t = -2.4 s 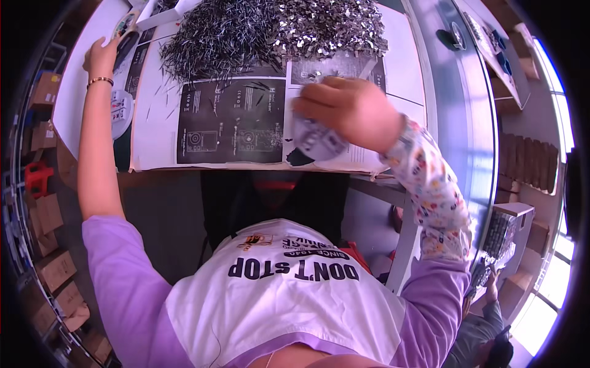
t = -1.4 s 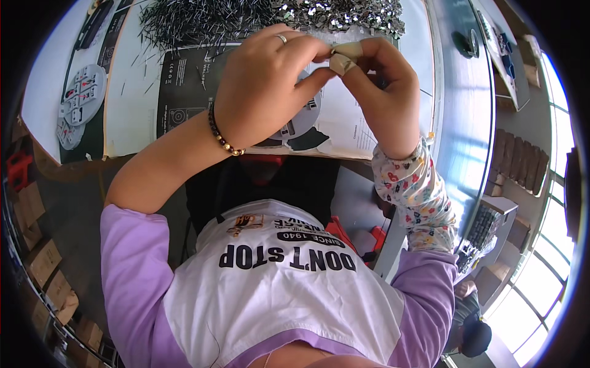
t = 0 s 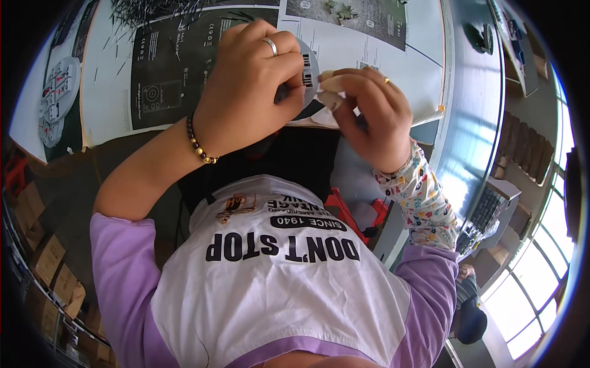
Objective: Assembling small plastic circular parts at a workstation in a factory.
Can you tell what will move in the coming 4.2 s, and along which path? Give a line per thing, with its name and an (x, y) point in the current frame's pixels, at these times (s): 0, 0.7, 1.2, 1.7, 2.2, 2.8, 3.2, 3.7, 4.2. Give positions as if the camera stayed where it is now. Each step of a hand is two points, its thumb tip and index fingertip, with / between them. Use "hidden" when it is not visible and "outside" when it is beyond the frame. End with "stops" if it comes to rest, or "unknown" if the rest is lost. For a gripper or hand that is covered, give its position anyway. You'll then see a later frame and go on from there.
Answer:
gray round plastic socket plate: (293, 78) (294, 78) (293, 76) (290, 75) (280, 73) (280, 73) (280, 73) (280, 73) (288, 71)
left hand: (297, 83)/(285, 83) (298, 89)/(282, 79) (292, 81)/(290, 72) (301, 82)/(301, 67) outside (271, 46)/(271, 36) (272, 79)/(275, 72) (274, 76)/(273, 73) (282, 72)/(286, 63)
right hand: (330, 100)/(325, 87) (338, 89)/(331, 74) (329, 86)/(312, 69) (336, 113)/(312, 85) (355, 8)/outside (363, 62)/(351, 41) (354, 75)/(348, 64) (352, 82)/(347, 68) (326, 71)/(316, 62)

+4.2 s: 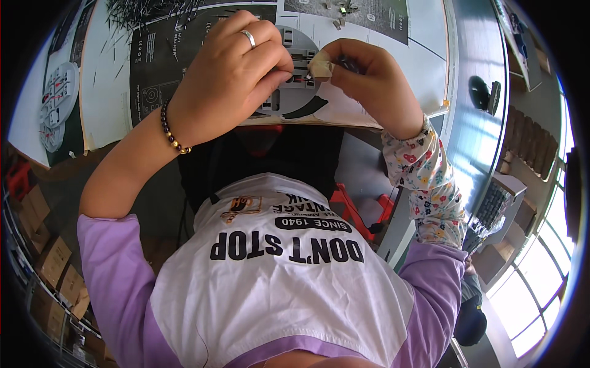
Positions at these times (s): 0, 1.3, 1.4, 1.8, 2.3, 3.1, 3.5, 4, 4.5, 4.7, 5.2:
gray round plastic socket plate: (288, 70) (287, 71) (285, 67) (283, 78) (284, 76) (287, 67) (489, 187) hidden hidden hidden hidden
gray round plastic socket plate: (494, 98) (494, 98) (494, 98) (494, 98) (494, 98) (494, 98) (494, 98) (523, 186) (289, 51) (250, 64) (286, 78)
small screwdriver: hidden hidden hidden (346, 84) (322, 83) (437, 131) hidden hidden hidden hidden (396, 33)
left hand: (281, 70)/(285, 62) (286, 100)/(295, 81) (287, 104)/(296, 81) (285, 125)/(300, 94) (285, 124)/(307, 93) (285, 112)/(302, 60) (377, 45)/(422, 23) (365, 70)/(389, 64) (284, 69)/(276, 32) (242, 73)/(247, 58) (262, 115)/(269, 98)
right hand: (326, 68)/(316, 60) (335, 111)/(318, 91) (327, 100)/(318, 84) (465, 55)/(409, 92) (414, 22)/(387, 71) (476, 114)/(415, 91) (491, 193)/(489, 189) (476, 167)/(485, 162) (398, 19)/outside (358, 12)/outside (363, 32)/(359, 24)

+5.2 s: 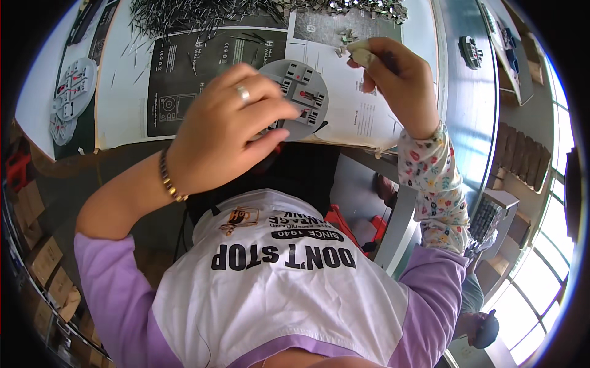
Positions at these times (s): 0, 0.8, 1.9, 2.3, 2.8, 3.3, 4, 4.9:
gray round plastic socket plate: (289, 99) (294, 84) (293, 94) (294, 94) (290, 97) stops
small screwdriver: (389, 61) (334, 141) (349, 115) (348, 119) hidden hidden hidden (361, 106)
small metal clip: (348, 55) hidden (319, 104) (318, 106) hidden hidden hidden hidden
left hand: (270, 132)/(277, 116) (302, 100)/(296, 91) (301, 109)/(295, 108) (300, 109)/(297, 107) (302, 113)/(297, 110) (301, 117)/(298, 105) (192, 67)/(193, 64) (290, 104)/(290, 96)
right hand: (360, 59)/(357, 52) (332, 137)/(319, 118) (332, 114)/(333, 104) (338, 117)/(333, 104) (337, 134)/(321, 107) (340, 136)/(321, 110) (352, 55)/(343, 45) (365, 108)/(363, 97)

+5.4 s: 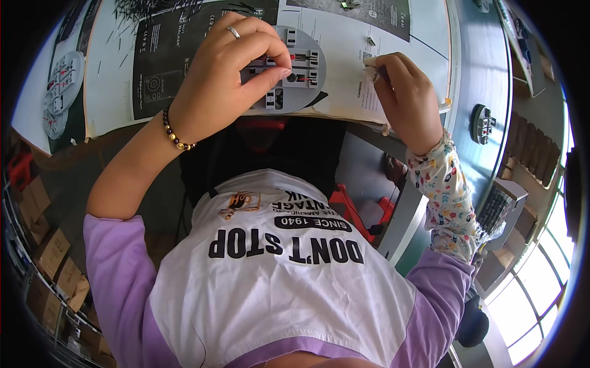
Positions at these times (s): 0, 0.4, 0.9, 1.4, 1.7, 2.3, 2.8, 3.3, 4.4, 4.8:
gray round plastic socket plate: (286, 69) (286, 69) (289, 71) (290, 73) (290, 75) (289, 76) (286, 78) (281, 71) (266, 70) (268, 72)
small screwdriver: (376, 77) hidden hidden hidden hidden hidden hidden hidden (307, 72) (321, 87)
left hand: (277, 70)/(276, 63) (274, 68)/(274, 60) (279, 74)/(290, 64) (299, 73)/(301, 56) (300, 75)/(298, 54) (284, 81)/(283, 61) (303, 75)/(293, 55) (286, 86)/(294, 75) (274, 114)/(305, 85) (279, 116)/(301, 90)
right hand: (374, 75)/(375, 64) (333, 65)/(326, 61) (328, 70)/(313, 62) (333, 69)/(320, 61) (314, 59)/(296, 33) (327, 60)/(308, 41) (318, 65)/(302, 46) (335, 99)/(315, 79) (382, 14)/(367, 78) (439, 78)/(391, 126)

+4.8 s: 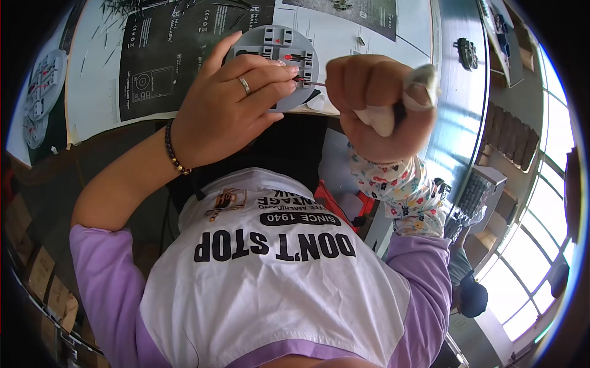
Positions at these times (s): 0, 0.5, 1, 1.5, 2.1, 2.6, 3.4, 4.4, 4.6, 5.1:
gray round plastic socket plate: (276, 68) (267, 45) (463, 162) (466, 193) (466, 193) (466, 193) hidden hidden hidden hidden
gray round plastic socket plate: (441, 189) (441, 189) (441, 189) (438, 180) (285, 62) (300, 63) (298, 64) (300, 69) (302, 69) (287, 62)
small screwdriver: (324, 85) (430, 91) hidden hidden (378, 50) (381, 56) (349, 84) hidden hidden (347, 100)
left hand: (269, 113)/(294, 87) (253, 108)/(274, 80) (299, 37)/(323, 27) (366, 119)/(384, 99) (251, 77)/(254, 41) (306, 50)/(315, 36) (302, 76)/(296, 72) (302, 71)/(305, 58) (300, 77)/(308, 63) (206, 10)/(197, 5)
right hand: (436, 82)/(387, 123) (405, 55)/(358, 64) (472, 169)/(464, 172) (437, 172)/(439, 161) (370, 46)/(368, 35) (348, 51)/(352, 29) (345, 85)/(344, 70) (337, 78)/(322, 63) (338, 94)/(324, 68) (358, 90)/(340, 64)

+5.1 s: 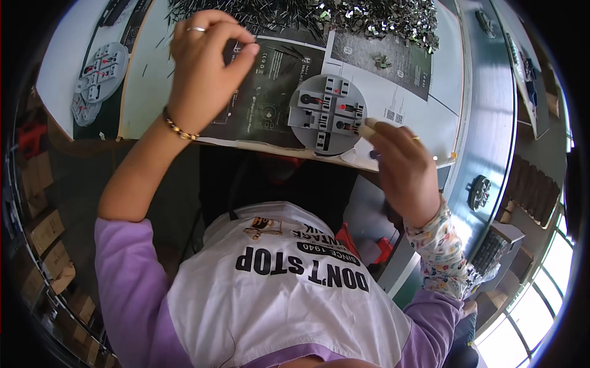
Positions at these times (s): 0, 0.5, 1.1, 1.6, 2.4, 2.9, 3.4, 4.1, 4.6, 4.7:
small screwdriver: (375, 155) (403, 75) (407, 109) (395, 113) (398, 137) (387, 149) (396, 130) (382, 104) hidden hidden
left hand: (260, 52)/(252, 46) (237, 28)/(235, 24) (255, 45)/(261, 39) (332, 109)/(334, 102) (326, 111)/(331, 108) (325, 117)/(327, 109) (349, 119)/(343, 113) (339, 115)/(345, 100) (334, 121)/(342, 112) (329, 126)/(338, 118)
right hand: (387, 145)/(373, 121) (401, 74)/(398, 60) (403, 108)/(397, 91) (387, 112)/(391, 103) (394, 133)/(393, 122) (394, 145)/(387, 131) (384, 133)/(383, 113) (364, 112)/(358, 110) (364, 126)/(361, 117) (365, 130)/(361, 122)

